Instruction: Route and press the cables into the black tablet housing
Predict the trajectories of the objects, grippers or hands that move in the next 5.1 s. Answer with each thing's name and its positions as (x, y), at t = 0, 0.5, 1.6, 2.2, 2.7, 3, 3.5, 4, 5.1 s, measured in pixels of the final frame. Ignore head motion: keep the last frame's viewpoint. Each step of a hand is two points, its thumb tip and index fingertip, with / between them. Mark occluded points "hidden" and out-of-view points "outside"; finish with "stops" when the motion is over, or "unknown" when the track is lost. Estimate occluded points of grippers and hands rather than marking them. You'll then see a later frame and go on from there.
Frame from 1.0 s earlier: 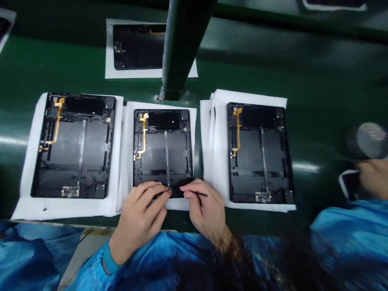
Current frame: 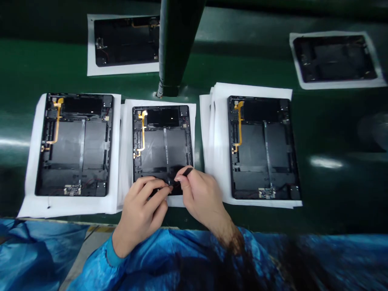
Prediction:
black plastic spudger tool: (184, 175) (185, 177) (208, 194) (206, 192) (207, 190) (204, 191) (201, 189) (198, 204) (192, 199)
left hand: (162, 194)/(170, 188) (162, 195)/(171, 188) (171, 191)/(181, 180) (169, 191)/(181, 179) (172, 192)/(181, 179) (173, 193)/(179, 179) (172, 193)/(179, 180) (165, 194)/(173, 186) (161, 196)/(170, 188)
right hand: (180, 174)/(174, 180) (181, 176)/(175, 183) (196, 191)/(192, 184) (196, 187)/(190, 184) (196, 187)/(191, 183) (196, 187)/(188, 185) (196, 183)/(186, 185) (184, 198)/(180, 194) (181, 193)/(175, 190)

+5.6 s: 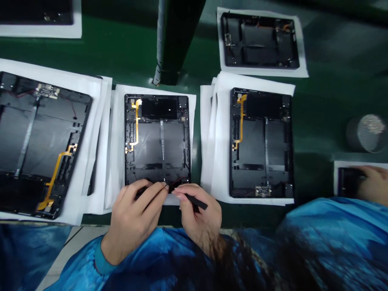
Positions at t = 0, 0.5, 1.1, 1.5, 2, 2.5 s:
black plastic spudger tool: (192, 199) (191, 197) (196, 187) (200, 186) (196, 188) (200, 183)
right hand: (180, 193)/(172, 192) (178, 192)/(171, 192) (183, 184)/(180, 183) (186, 183)/(182, 184) (182, 186)/(179, 185) (187, 177)/(183, 181)

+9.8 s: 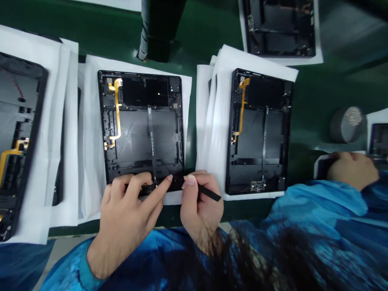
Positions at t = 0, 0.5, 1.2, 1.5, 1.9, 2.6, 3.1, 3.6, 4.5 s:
black plastic spudger tool: (203, 189) (199, 190) (201, 189) (198, 189) (205, 189) (189, 200) (184, 198) (182, 203) (194, 191)
left hand: (160, 195)/(168, 176) (160, 195)/(167, 176) (162, 194)/(167, 180) (160, 195)/(167, 177) (162, 196)/(161, 182) (158, 199)/(151, 188) (156, 199)/(151, 186) (157, 201)/(153, 190) (150, 200)/(151, 188)
right hand: (187, 179)/(185, 186) (183, 179)/(181, 188) (183, 179)/(181, 186) (180, 179)/(178, 184) (186, 180)/(183, 184) (171, 192)/(166, 192) (170, 187)/(160, 190) (168, 188)/(161, 199) (176, 180)/(169, 182)

